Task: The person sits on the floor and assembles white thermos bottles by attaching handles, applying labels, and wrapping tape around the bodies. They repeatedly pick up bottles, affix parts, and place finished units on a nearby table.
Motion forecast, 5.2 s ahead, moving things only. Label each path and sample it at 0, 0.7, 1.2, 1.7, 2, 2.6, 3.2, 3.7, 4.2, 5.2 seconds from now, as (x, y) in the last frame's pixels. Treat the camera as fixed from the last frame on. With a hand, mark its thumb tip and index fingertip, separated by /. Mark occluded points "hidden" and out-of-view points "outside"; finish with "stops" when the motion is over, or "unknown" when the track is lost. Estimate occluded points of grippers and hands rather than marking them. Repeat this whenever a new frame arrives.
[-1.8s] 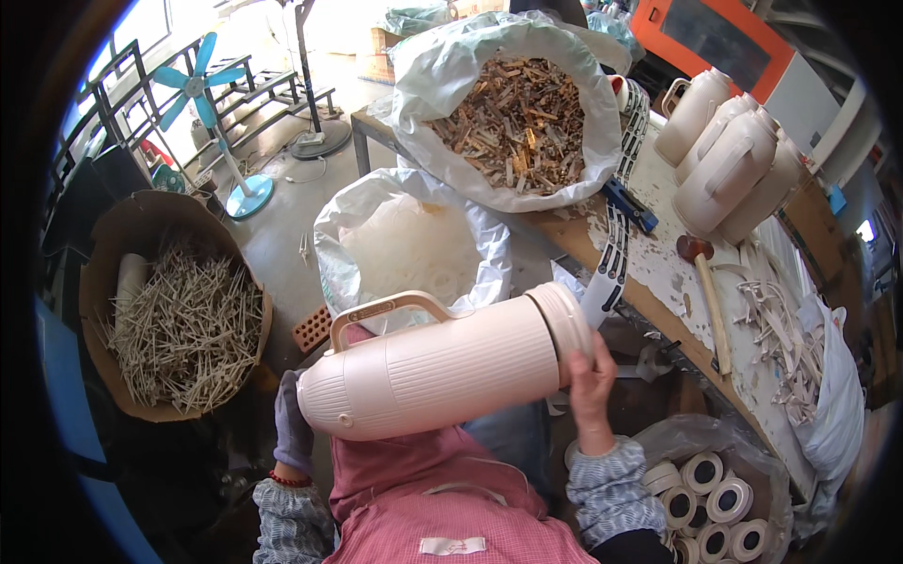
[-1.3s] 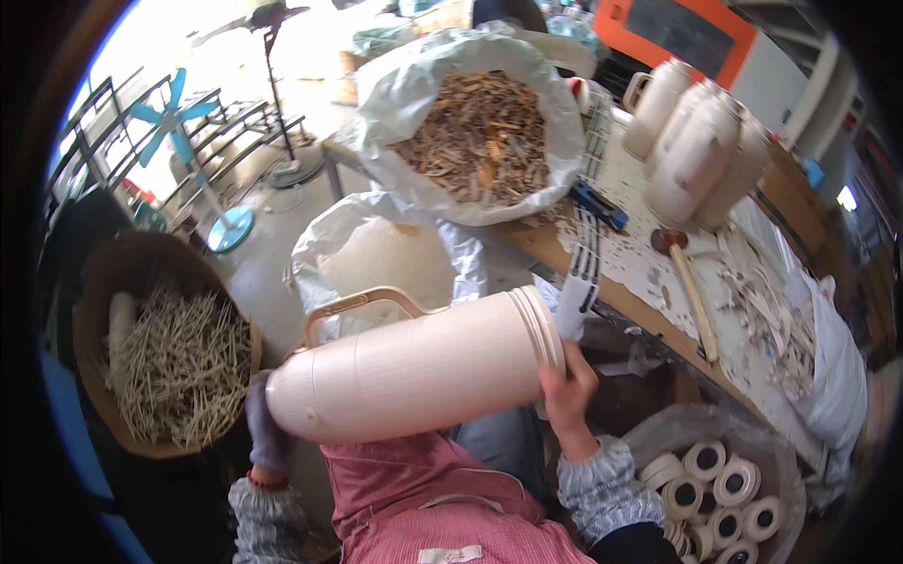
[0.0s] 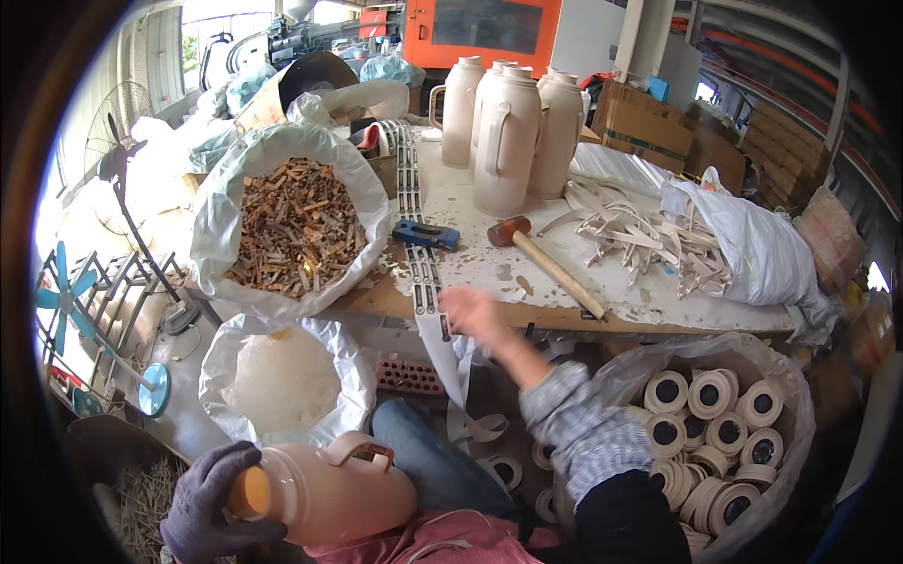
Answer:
pale pink thermos body: (327, 495) (365, 485) (372, 531) (372, 531) (372, 531) (369, 541) (329, 537) (396, 282) (457, 146) hidden
U-shaped plastic carry handle: hidden (648, 223) (337, 264) (369, 395) (358, 408) (325, 431) (276, 447) (404, 372) (424, 105) hidden
left hand: (277, 519)/(250, 466) outside/(353, 541) (389, 348)/(364, 285) (338, 499)/(329, 474) (341, 508)/(336, 497) (340, 519)/(342, 513) (286, 524)/(295, 520) (292, 515)/(295, 496) (327, 504)/(329, 483) outside
right hand: (451, 313)/(442, 305) (656, 231)/(647, 231) (392, 369)/(384, 351) (416, 462)/(398, 442) (411, 464)/(391, 450) (408, 483)/(386, 471) (357, 462)/(338, 455) (444, 208)/(438, 208) (477, 140)/(497, 134) (485, 256)/(486, 247)

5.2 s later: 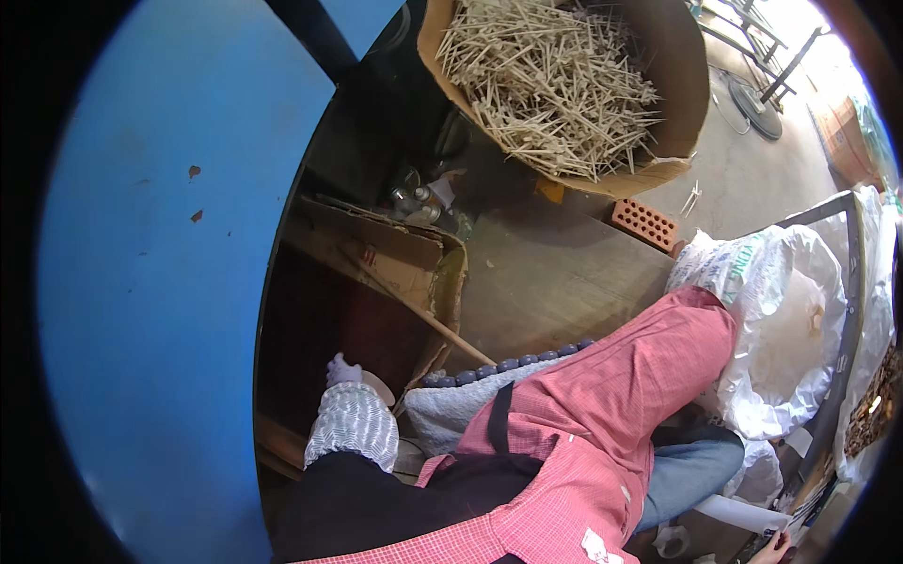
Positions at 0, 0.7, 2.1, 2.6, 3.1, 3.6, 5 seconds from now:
pale pink thermos body: (372, 391) (447, 312) (770, 481) (768, 473) (762, 484) (781, 520) hidden
small black label sticker: hidden hidden (727, 448) (729, 423) (738, 435) (693, 477) hidden
left hand: (354, 368)/(340, 355) (441, 331)/(439, 325) (786, 357)/(803, 333) (746, 412)/(800, 359) (737, 426)/(804, 378) (882, 399)/(875, 344) unknown
right hand: (783, 533)/(787, 534) (776, 537)/(781, 537) (737, 454)/(734, 454) (737, 437)/(734, 443) (735, 432)/(739, 452) (747, 409)/(744, 393) (804, 451)/(793, 454)

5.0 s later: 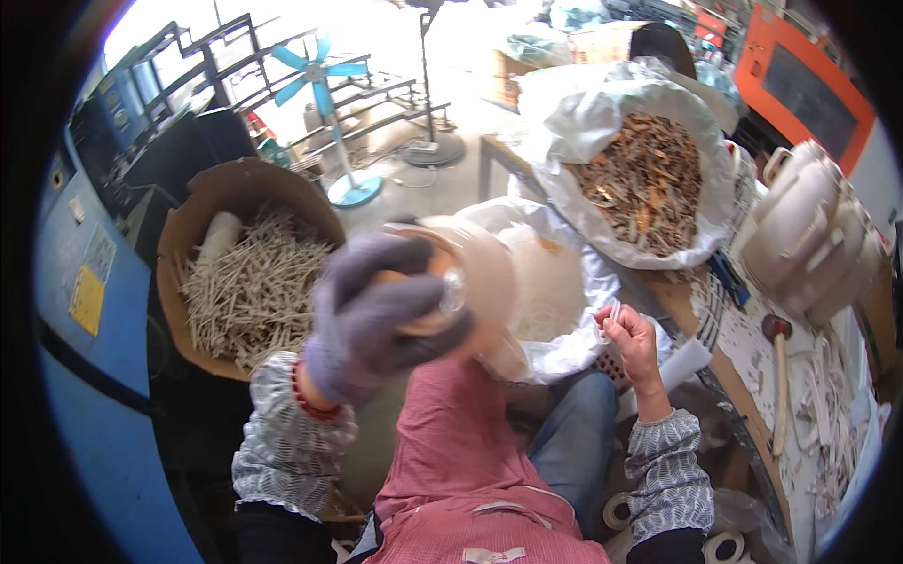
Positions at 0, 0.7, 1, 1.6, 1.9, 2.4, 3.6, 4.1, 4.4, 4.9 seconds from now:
pale pink thermos body: (463, 289) (578, 348) (572, 351) (575, 372) (582, 375) (510, 475) (517, 477) (507, 479) (508, 478) (530, 471)
small copper-coloured handle insert: hidden hidden hidden hidden hidden hidden (511, 367) (506, 413) (506, 415) hidden
left hand: (451, 318)/(433, 283) (611, 383)/(631, 301) (610, 392)/(633, 311) (616, 418)/(653, 358) (608, 424)/(649, 352) (399, 423)/(405, 417) (500, 378)/(504, 360) (490, 428)/(502, 408) (494, 426)/(504, 410) (507, 431)/(501, 420)
right hand: (607, 321)/(604, 333) (616, 367)/(612, 360) (611, 369)/(608, 362) (617, 409)/(614, 402) (619, 413)/(609, 402) (635, 243)/(636, 236) (523, 366)/(522, 363) (522, 422)/(526, 414) (525, 424)/(529, 416) (640, 254)/(639, 250)

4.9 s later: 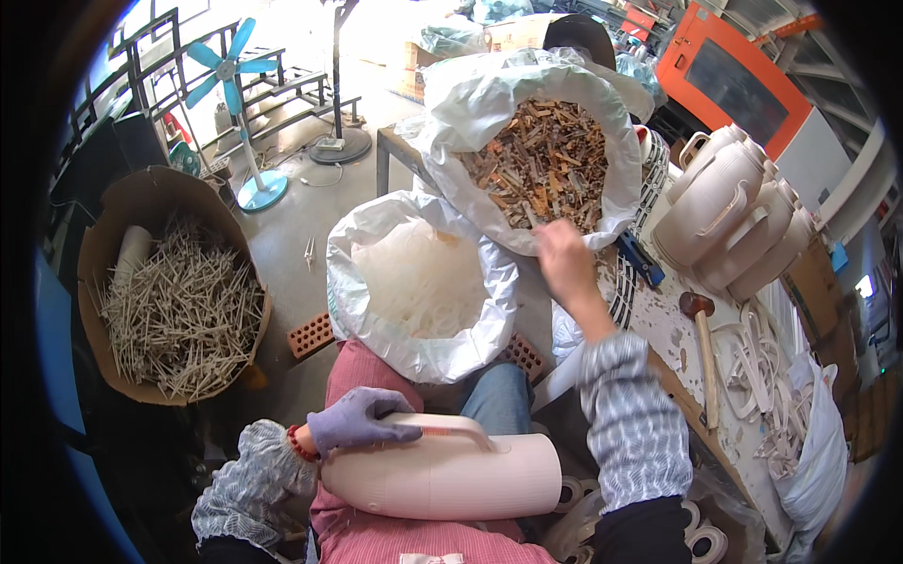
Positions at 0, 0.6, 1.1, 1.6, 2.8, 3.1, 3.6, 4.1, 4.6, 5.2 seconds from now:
pale pink thermos body: (443, 474) (416, 456) (406, 460) (411, 444) (582, 374) (568, 370) (535, 379) (457, 368) (402, 381) (449, 382)
small copper-coloured handle insert: hidden hidden (387, 475) hidden hidden (599, 306) (554, 308) hidden hidden (441, 306)
wooden-handled mallet: (704, 347) (704, 347) (704, 347) (704, 347) (650, 298) (678, 318) (706, 341) stops
left hand: (413, 434)/(409, 423) (377, 491)/(387, 459) (383, 498)/(372, 458) (384, 483)/(385, 449) (523, 279)/(521, 269) (484, 311)/(511, 266) (446, 305)/(454, 284) (364, 334)/(373, 319) (340, 365)/(345, 352) (358, 366)/(358, 350)
right hand: (539, 241)/(537, 237) (562, 203)/(560, 206) (403, 491)/(404, 477) (410, 487)/(402, 452) (635, 314)/(646, 296) (686, 323)/(698, 314) (627, 524)/(644, 531) (553, 460)/(557, 458) (496, 479)/(505, 480) (608, 441)/(622, 416)

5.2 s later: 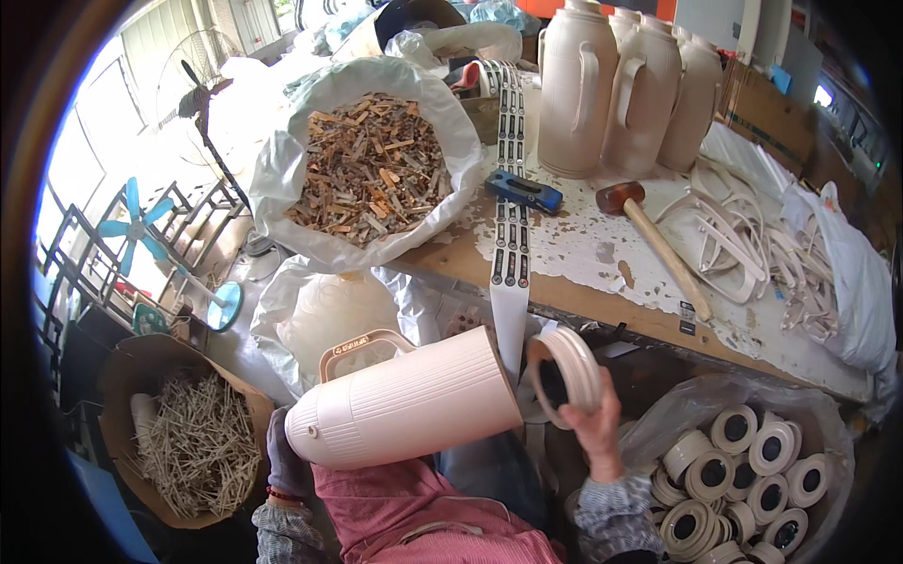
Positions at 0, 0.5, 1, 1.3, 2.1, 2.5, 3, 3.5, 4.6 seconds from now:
pale pink thermos body: (405, 405) (375, 419) (348, 458) (354, 476) (396, 468) (391, 511) (391, 511) (374, 525) (343, 532)
small copper-coloured handle insert: (351, 344) (320, 392) hidden hidden hidden hidden hidden hidden hidden
round thermos base cap: (563, 376) (411, 394) hidden hidden hidden hidden hidden hidden hidden
U-shaped plastic carry handle: hidden hidden hidden hidden (828, 203) (476, 138) (381, 331) (318, 404) (292, 388)
left hand: (306, 428)/(300, 415) (298, 455)/(295, 441) (264, 538)/(236, 524) (271, 478)/(263, 435) outside/(394, 549) (431, 338)/(433, 249) (336, 461)/(345, 427) (331, 489)/(344, 494) (282, 478)/(311, 478)
right hand: (560, 410)/(576, 370) (421, 445)/(414, 400) (424, 387)/(416, 398) (445, 384)/(444, 373) (807, 202)/(805, 212) (436, 326)/(435, 303) (436, 428)/(422, 403) (390, 459)/(378, 442) (378, 455)/(359, 455)

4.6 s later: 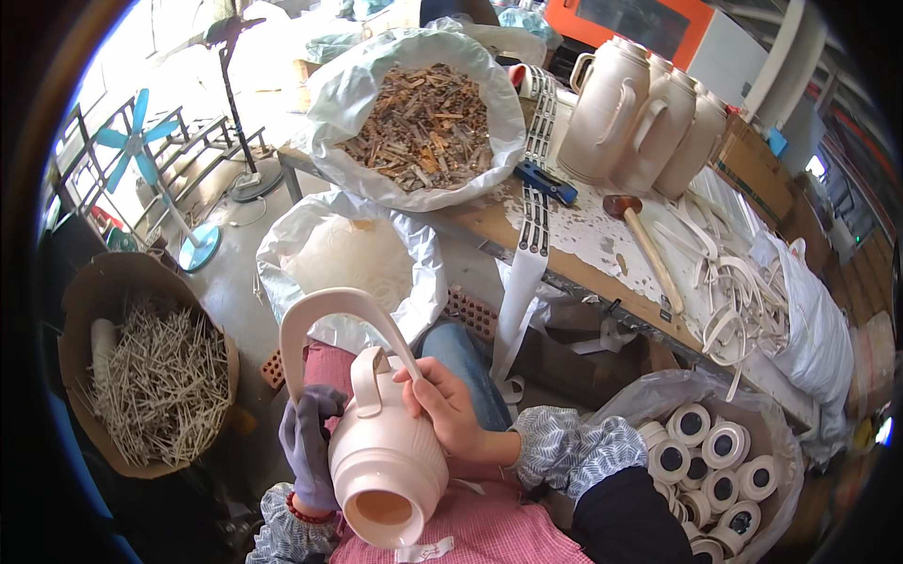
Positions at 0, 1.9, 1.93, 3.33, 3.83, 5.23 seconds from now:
pale pink thermos body: (387, 454) hidden hidden (593, 109) stops
pale pink thermos body: hidden outside outside (229, 445) (91, 340) (375, 333)
left hand: (303, 401)/(331, 405) outside outside (166, 458)/(166, 469) (107, 351)/(90, 339) (455, 369)/(461, 287)
right hand: (425, 374)/(396, 377) (335, 307)/(323, 306) (329, 325)/(318, 322) (383, 292)/(384, 290) (394, 278)/(398, 282) (452, 349)/(448, 343)

